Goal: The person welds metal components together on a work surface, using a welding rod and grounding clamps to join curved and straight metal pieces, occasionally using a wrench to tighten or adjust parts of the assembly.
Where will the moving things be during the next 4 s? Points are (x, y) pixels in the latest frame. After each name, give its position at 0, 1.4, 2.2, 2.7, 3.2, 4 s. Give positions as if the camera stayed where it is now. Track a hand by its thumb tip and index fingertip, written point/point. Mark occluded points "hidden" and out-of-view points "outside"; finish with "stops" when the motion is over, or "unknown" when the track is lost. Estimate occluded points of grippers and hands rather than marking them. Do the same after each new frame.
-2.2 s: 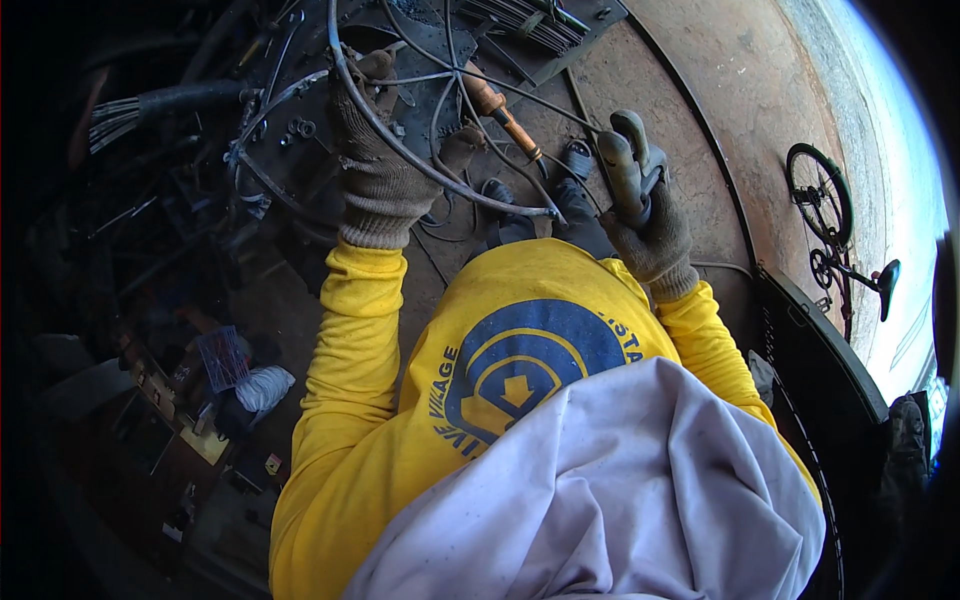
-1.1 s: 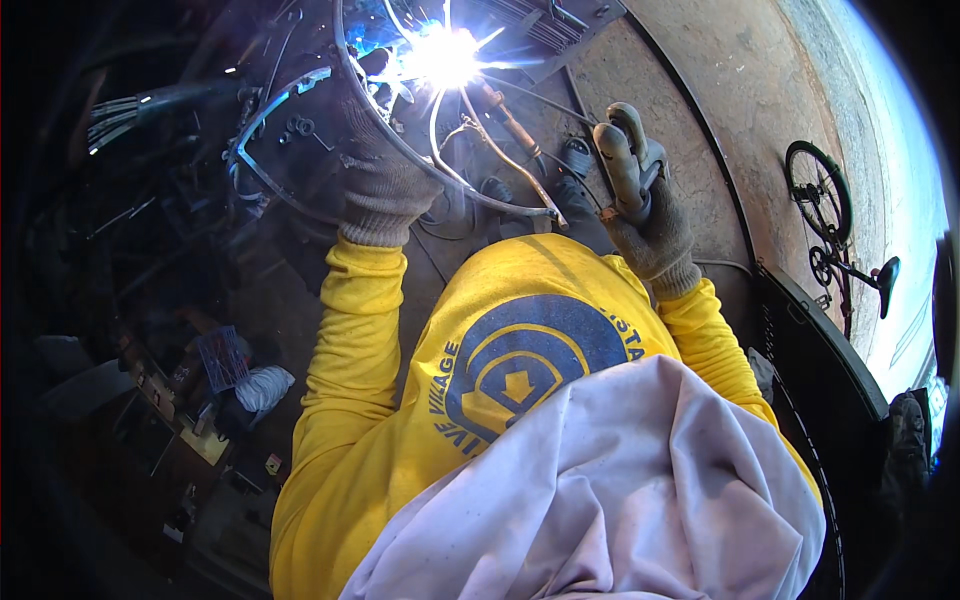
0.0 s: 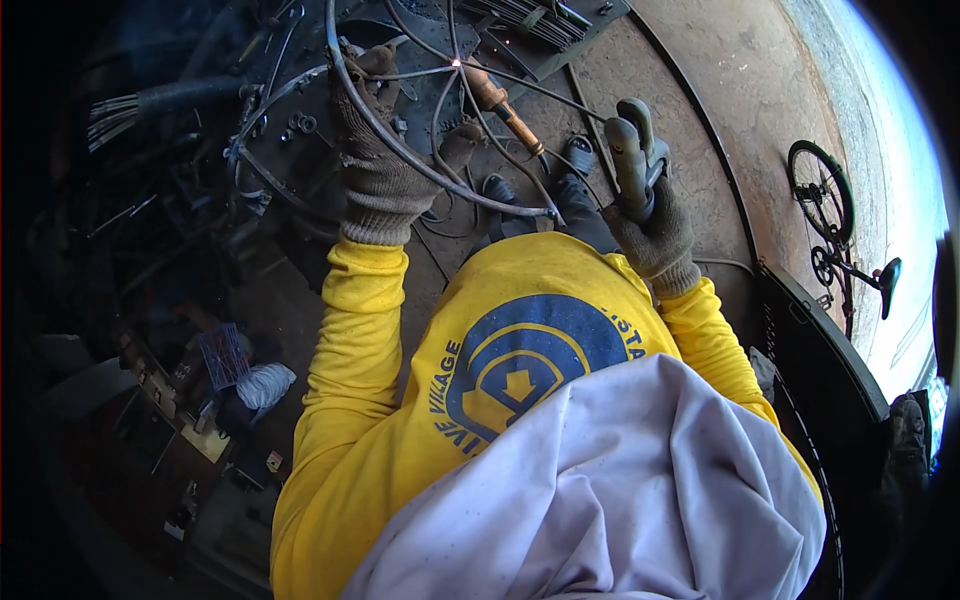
left hand: (438, 124)/(359, 73) (474, 140)/(356, 63) (462, 137)/(335, 73) (468, 136)/(346, 65) (471, 132)/(356, 60) (453, 134)/(355, 76)

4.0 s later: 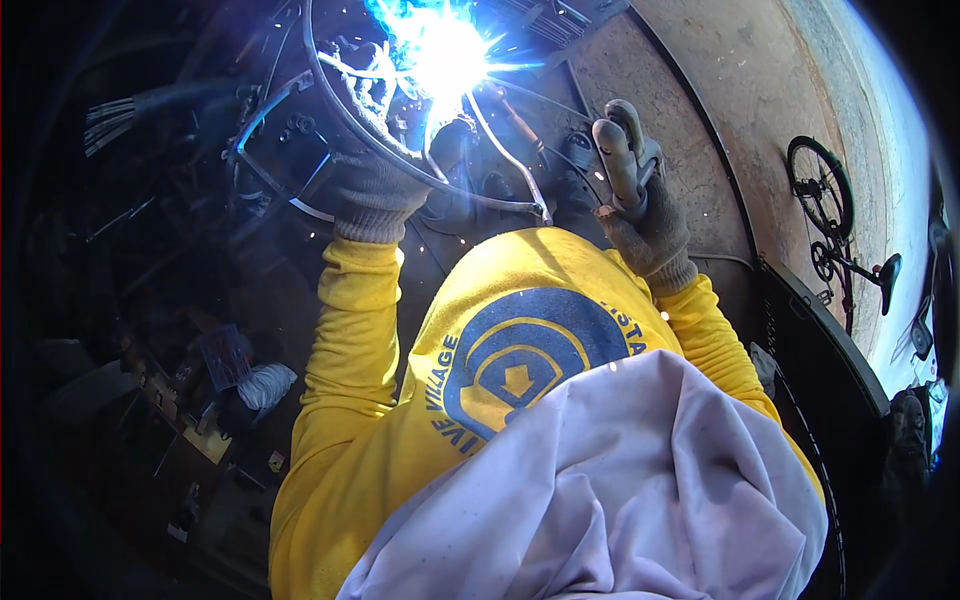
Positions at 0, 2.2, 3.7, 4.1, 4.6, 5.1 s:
welding electrode holder with rod: (619, 157) (621, 148) (631, 146) (617, 149) (629, 144) (695, 77)
left hand: (453, 133)/(353, 76) (458, 118)/(332, 56) (471, 131)/(328, 60) (465, 123)/(326, 57) (459, 120)/(325, 56) (453, 124)/(329, 64)
right hand: (600, 215)/(621, 165) (598, 210)/(617, 173) (604, 208)/(621, 170) (596, 211)/(614, 173) (601, 206)/(622, 170) (648, 129)/(662, 106)

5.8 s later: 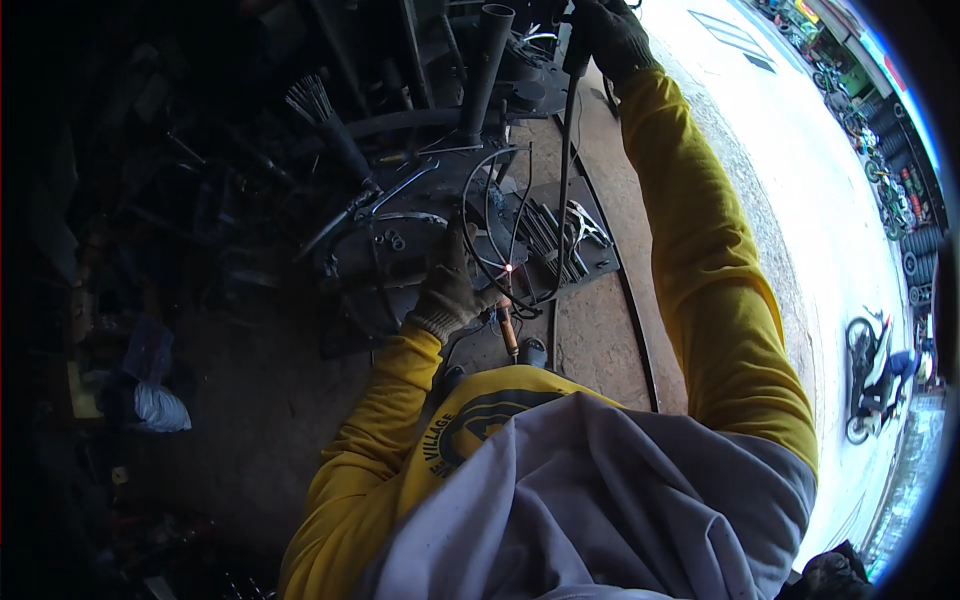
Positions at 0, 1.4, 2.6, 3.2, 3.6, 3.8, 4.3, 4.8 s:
welding electrode holder with rod: (579, 36) (507, 68) (546, 33) hidden hidden hidden hidden hidden
hammer with taped handle: hidden hidden hidden hidden (632, 212) (631, 238) (538, 292) (547, 287)
left hand: (507, 283)/(468, 219) (514, 280)/(459, 212) (561, 272)/(545, 227) (523, 283)/(467, 208) (507, 286)/(452, 220) (510, 285)/(466, 218) (525, 287)/(478, 234) (523, 287)/(473, 231)
right hand: outside (494, 56)/(480, 57) (340, 224)/(342, 214) (472, 72)/(381, 84) (641, 256)/(622, 240) (621, 287)/(630, 258) (554, 327)/(555, 304) (554, 324)/(555, 296)

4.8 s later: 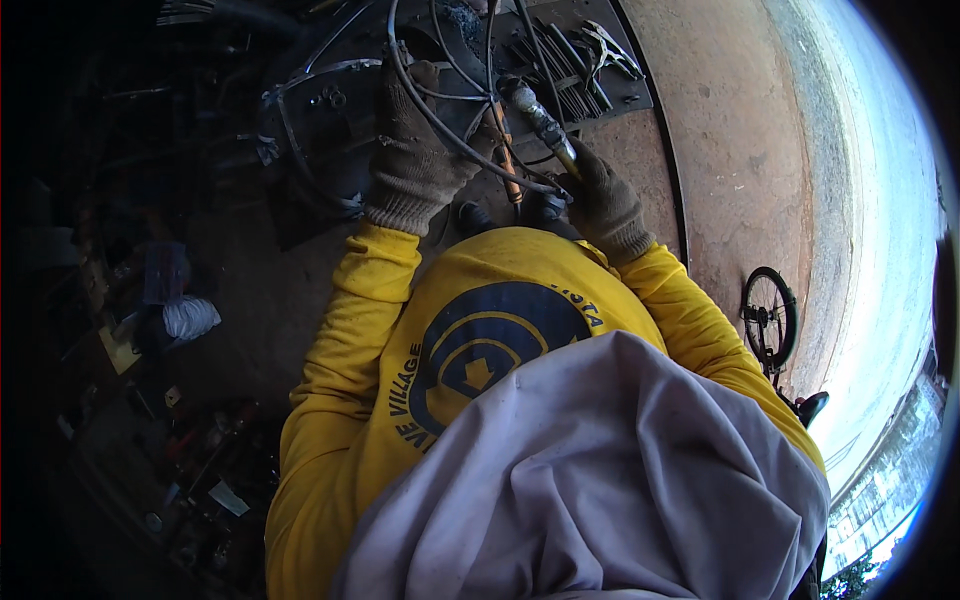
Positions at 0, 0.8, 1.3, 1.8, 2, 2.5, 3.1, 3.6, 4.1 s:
hammer with taped handle: (549, 130) (533, 137) (542, 128) (556, 124) (566, 123) (546, 129) (571, 117) (561, 124) (553, 125)
left hand: (503, 138)/(421, 70) (502, 137)/(431, 81) (492, 135)/(415, 76) (505, 137)/(417, 66) (501, 136)/(411, 65) (491, 132)/(408, 62) (496, 138)/(400, 72) (484, 131)/(393, 66) (491, 132)/(403, 63)
right hand: (558, 179)/(560, 142) (557, 180)/(558, 146) (558, 180)/(560, 144) (573, 172)/(575, 142) (576, 177)/(578, 144) (563, 178)/(566, 147) (576, 171)/(580, 143) (567, 171)/(572, 140) (566, 177)/(566, 144)

